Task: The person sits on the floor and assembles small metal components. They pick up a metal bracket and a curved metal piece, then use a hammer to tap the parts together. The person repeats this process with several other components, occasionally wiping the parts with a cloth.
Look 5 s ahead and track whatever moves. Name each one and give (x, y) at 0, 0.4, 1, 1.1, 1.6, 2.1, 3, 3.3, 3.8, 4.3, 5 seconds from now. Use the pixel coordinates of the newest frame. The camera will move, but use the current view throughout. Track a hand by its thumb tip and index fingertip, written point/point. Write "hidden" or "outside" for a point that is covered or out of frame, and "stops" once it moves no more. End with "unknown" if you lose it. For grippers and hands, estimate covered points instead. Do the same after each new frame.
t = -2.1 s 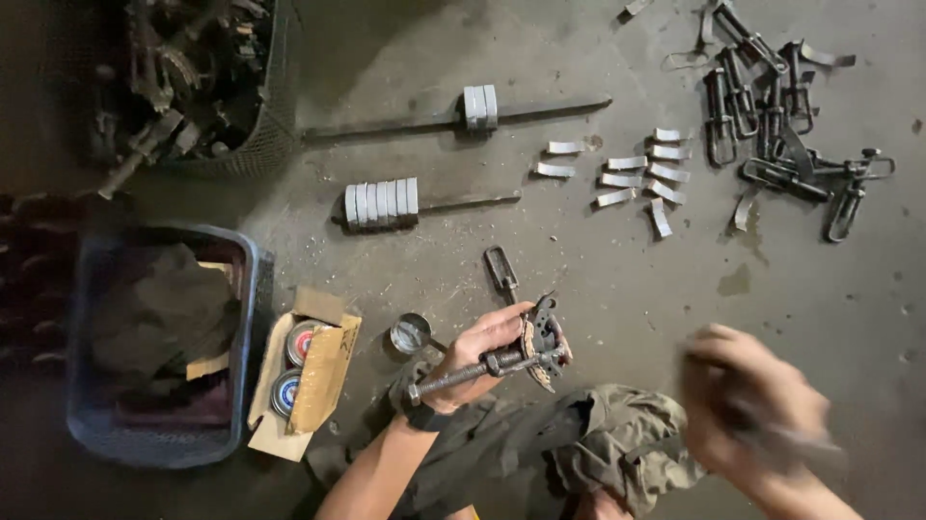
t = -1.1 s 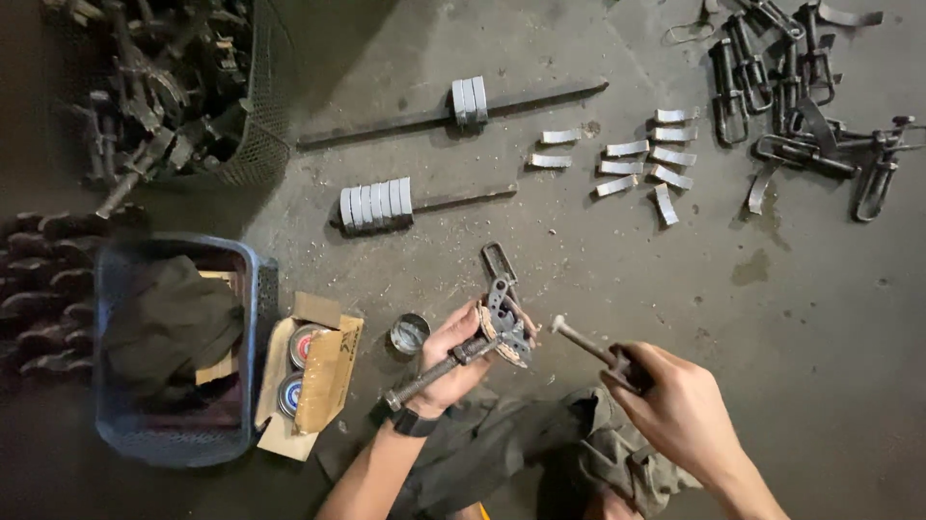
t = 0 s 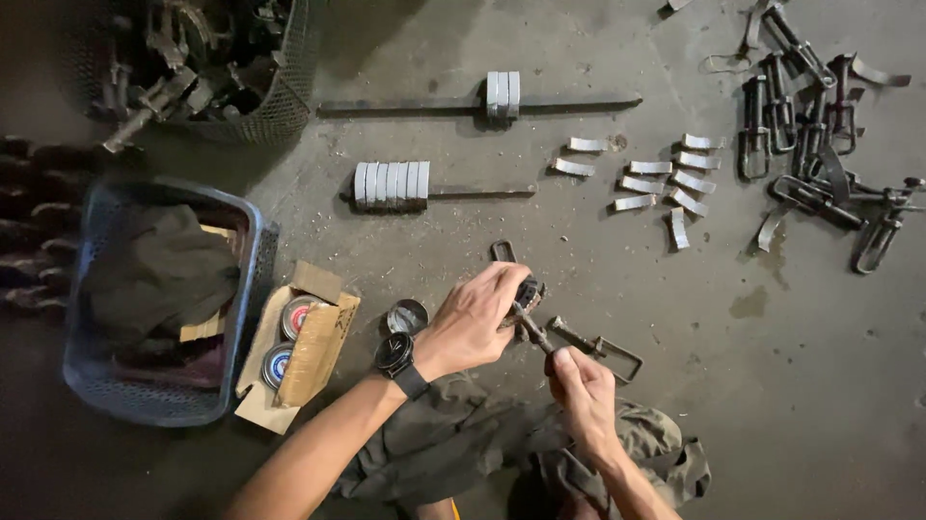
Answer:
screw clamp holding a curved bracket: (530, 315) (514, 303) (456, 300) (470, 313) (529, 392) (540, 416) (543, 349) (480, 316) (495, 298) (495, 284) (452, 244)
dark bolt clamp with narrow loop: (503, 257) (526, 259) (556, 263) (586, 293) (535, 463) (536, 475) (590, 392) (555, 377) (518, 332) (520, 355) (539, 310)
left hand: (510, 321)/(523, 270) (493, 284)/(508, 236) (466, 309)/(460, 271) (478, 326)/(477, 283) (515, 417)/(527, 372) (525, 434)/(553, 403) (541, 355)/(542, 324) (488, 321)/(476, 276) (469, 267)/(480, 219) (485, 302)/(513, 293) (440, 275)/(431, 250)
right hand: (562, 355)/(553, 380) (559, 338)/(542, 358) (551, 263)/(564, 235) (580, 296)/(567, 278) (554, 492)/(555, 495) (612, 482)/(599, 489) (577, 420)/(572, 389) (540, 407)/(526, 379) (501, 327)/(510, 315) (529, 336)/(498, 352) (521, 294)/(530, 309)

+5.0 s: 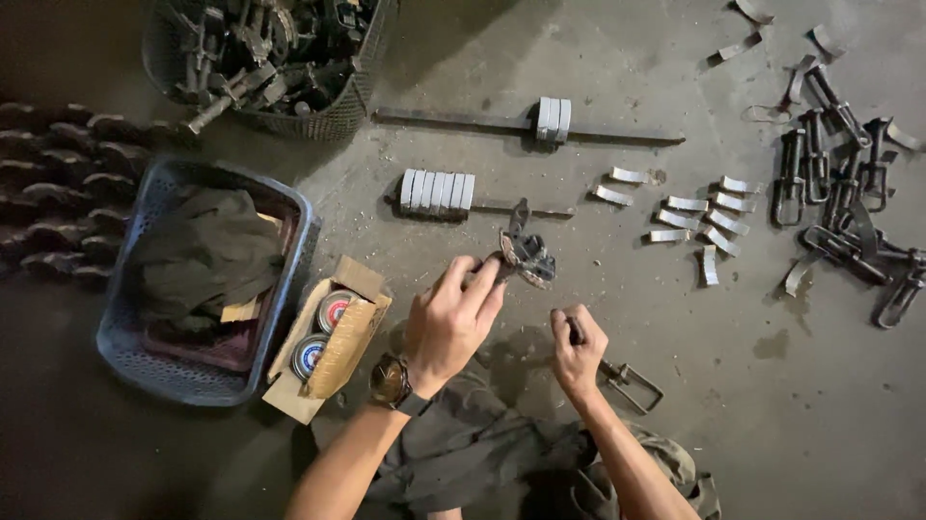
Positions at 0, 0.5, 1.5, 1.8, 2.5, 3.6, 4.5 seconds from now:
dark bolt clamp with narrow loop: (574, 331) (536, 311) (555, 332) stops
steel bolt clamp with round head: hidden hidden hidden outside outside outside (495, 241)
curved metal bracket with pale lining: (467, 192) (467, 192) (467, 192) (467, 192) (467, 192) (467, 192) (462, 278)
left hand: (499, 286)/(494, 260) (492, 288)/(488, 266) outside (396, 153)/(387, 157) (596, 332)/(631, 289) (620, 358)/(620, 334) (465, 286)/(467, 275)
right hand: (560, 313)/(567, 329) (536, 324)/(550, 292) (476, 399)/(482, 395) (505, 380)/(509, 374) outside outside/(908, 355) (530, 223)/(532, 203)

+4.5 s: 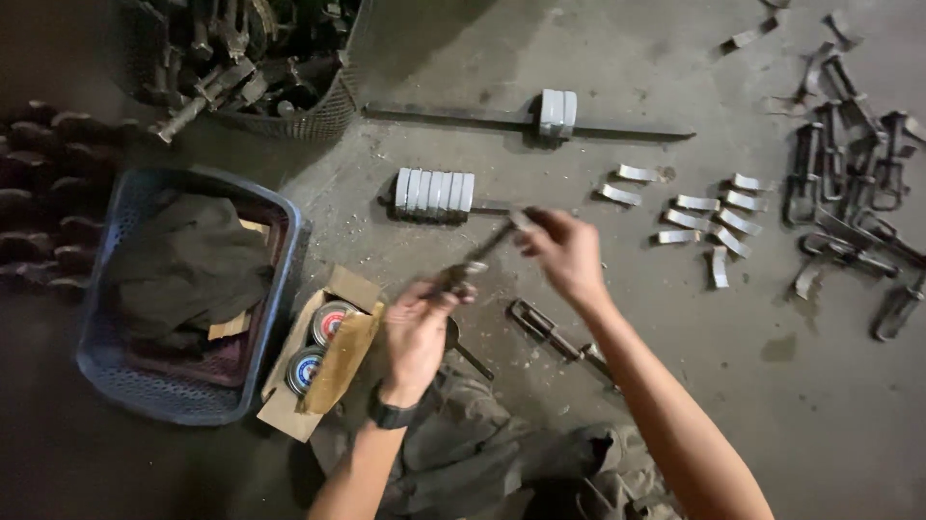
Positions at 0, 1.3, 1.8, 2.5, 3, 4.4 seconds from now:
steel bolt clamp with round head: (485, 251) (546, 258) (551, 293) (563, 320) (561, 312) (625, 361)
curved metal bracket with pale lining: (450, 282) (506, 278) (525, 292) (514, 307) (511, 305) (567, 315)
small curved silver piece: (679, 237) (679, 237) (679, 237) (678, 231) (678, 227) (576, 352)
left hand: (453, 303)/(455, 291) (510, 320)/(502, 267) (505, 299)/(533, 280) (520, 318)/(537, 293) (511, 315)/(531, 289) (547, 357)/(561, 323)
right hand: (522, 231)/(524, 209) (549, 339)/(549, 312) (531, 309)/(534, 267) (659, 285)/(702, 221) (679, 247)/(672, 229) (589, 378)/(609, 349)

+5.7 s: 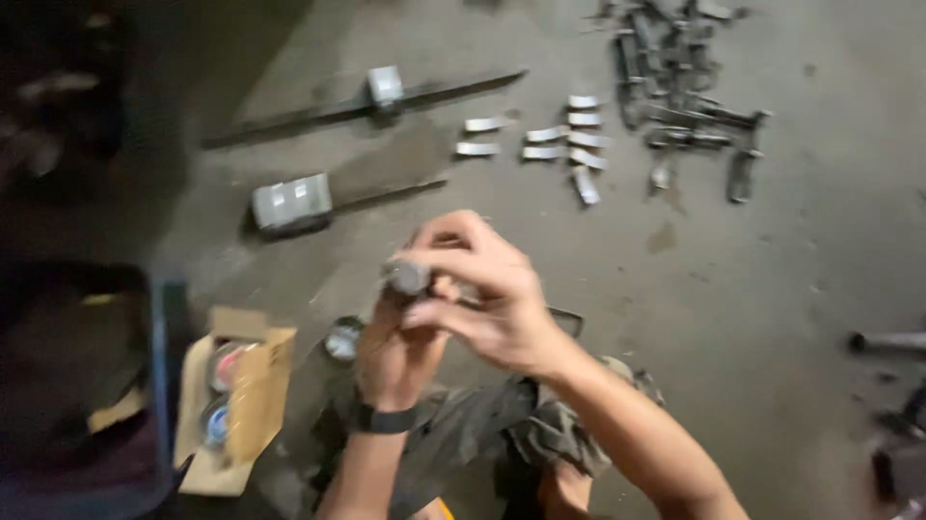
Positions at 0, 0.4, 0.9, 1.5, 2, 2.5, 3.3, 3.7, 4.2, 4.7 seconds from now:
steel bolt clamp with round head: (409, 282) (394, 276) (375, 298) (392, 276) (373, 278) (355, 271) (412, 278) (393, 283) (380, 323) (409, 314)
curved metal bracket with pale lining: (412, 300) (400, 291) (372, 305) (374, 291) (359, 304) (346, 306) (376, 308) (366, 319) (351, 328) (364, 323)
long curved dark steel strip: (680, 118) (680, 118) (691, 128) (620, 269) (531, 316) (423, 319) (377, 282) (363, 291) (343, 297) (358, 292)
left hand: (390, 290)/(417, 269) (361, 296)/(388, 275) (339, 309)/(360, 288) (343, 304)/(361, 278) (325, 311)/(349, 288) (309, 314)/(328, 296) (353, 302)/(380, 284) (361, 309)/(377, 284) (343, 316)/(373, 281) (356, 312)/(372, 280)
right hand: (421, 303)/(410, 259) (592, 195)/(598, 173) (716, 132)/(727, 126) (626, 262)/(624, 263) (522, 318)/(518, 299) (443, 354)/(447, 323) (401, 323)/(407, 295) (360, 302)/(344, 242) (306, 369)/(310, 306) (353, 358)/(366, 309)

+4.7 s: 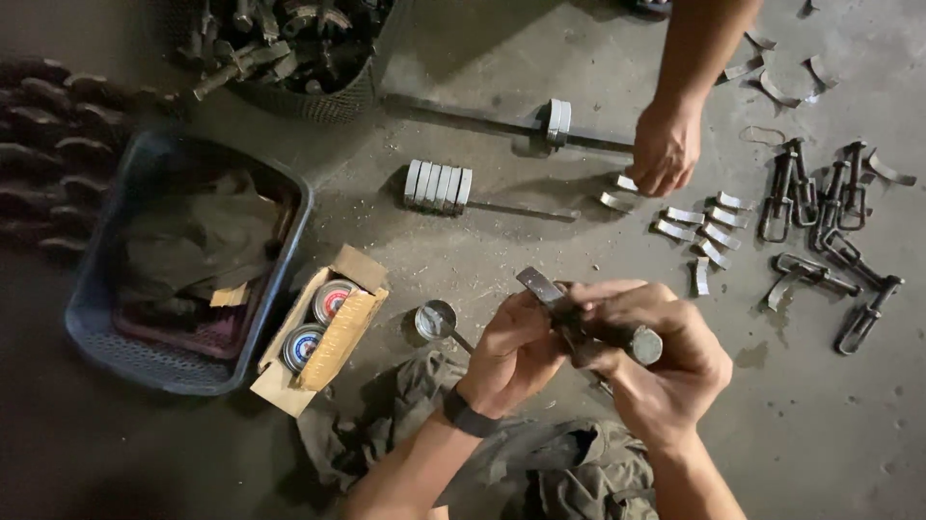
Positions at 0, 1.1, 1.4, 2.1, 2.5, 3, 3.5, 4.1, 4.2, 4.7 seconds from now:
long bolt clamp with wide square loop: (616, 386) (616, 386) (616, 386) hidden hidden hidden hidden (666, 361) (677, 385) (875, 459)
steel bolt clamp with round head: (615, 335) (606, 327) (605, 345) (588, 347) (592, 329) (597, 312) (523, 279) (487, 316) (497, 330) (512, 351)
curved metal bracket with pale lining: (566, 326) (558, 315) (569, 323) (587, 306) (583, 291) (589, 292) (551, 249) (548, 298) (557, 315) (574, 333)
long curved dark steel strip: (550, 296) (572, 313) (579, 322) (597, 299) (594, 280) (580, 278) (567, 276) (551, 345) (555, 360) (571, 381)
left hand: (538, 313)/(558, 290) (584, 332)/(580, 303) (589, 342)/(587, 314) (570, 335)/(587, 291) (568, 324)/(577, 284) (574, 321)/(587, 258) (534, 249)/(556, 243) (520, 276)/(555, 290) (530, 292)/(565, 302) (548, 314)/(577, 319)
right hand: (586, 355)/(606, 317) (640, 344)/(635, 336) (628, 357)/(633, 368) (601, 352)/(598, 382) (608, 346)/(617, 346) (609, 346)/(597, 368) (606, 332)/(592, 323) (645, 377)/(643, 359) (674, 379)/(684, 351) (721, 373)/(736, 350)

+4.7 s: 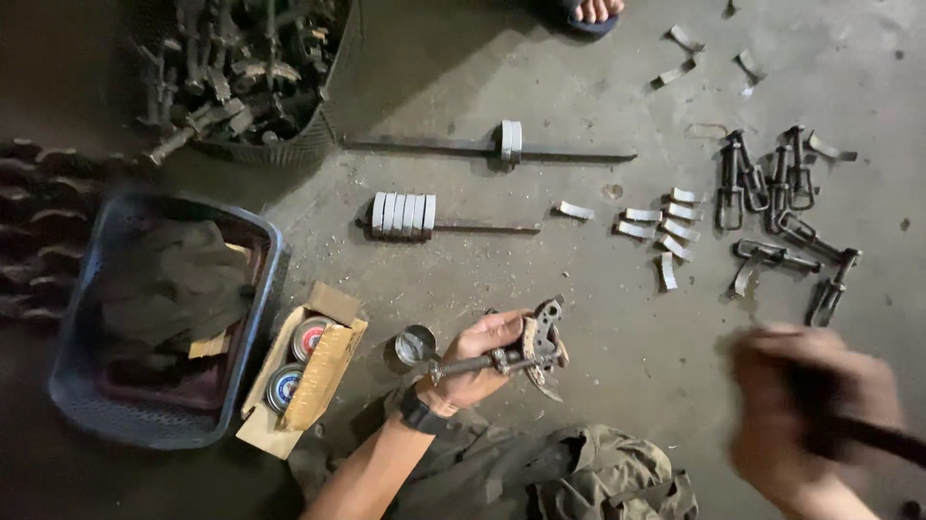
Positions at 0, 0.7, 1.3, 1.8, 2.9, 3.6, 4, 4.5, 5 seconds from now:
long bolt clamp with wide square loop: (825, 419) (793, 418) (670, 379) (624, 393) (599, 410) (610, 363) stops
dark bolt clamp with narrow loop: (553, 329) (553, 329) (553, 329) (553, 329) (553, 329) (553, 329) (508, 309) (637, 325) (614, 435)
steel bolt clamp with round head: (485, 361) (496, 378) (500, 372) (506, 376) (560, 371) (450, 267) (461, 293) (507, 352) (547, 407)
curved metal bracket with pale lining: (541, 337) (550, 351) (546, 340) (545, 333) (566, 334) (438, 271) (456, 282) (495, 323) (546, 387)
long curved dark steel strip: (544, 383) (554, 399) (556, 384) (568, 346) (583, 327) (438, 257) (458, 269) (504, 313) (561, 384)
left hand: (514, 321)/(544, 323) (527, 336)/(555, 340) (526, 329)/(552, 333) (526, 326)/(548, 321) (548, 333)/(565, 313) (468, 281)/(463, 271) (482, 300)/(475, 287) (505, 347)/(488, 327) (532, 417)/(537, 392)
right hand: (680, 356)/(688, 333) (674, 374)/(693, 347) (663, 368)/(665, 335) (626, 409)/(630, 372) (568, 414)/(565, 403) (551, 346)/(566, 327) (531, 355)/(548, 341) (630, 328)/(617, 316) (579, 487)/(551, 465)

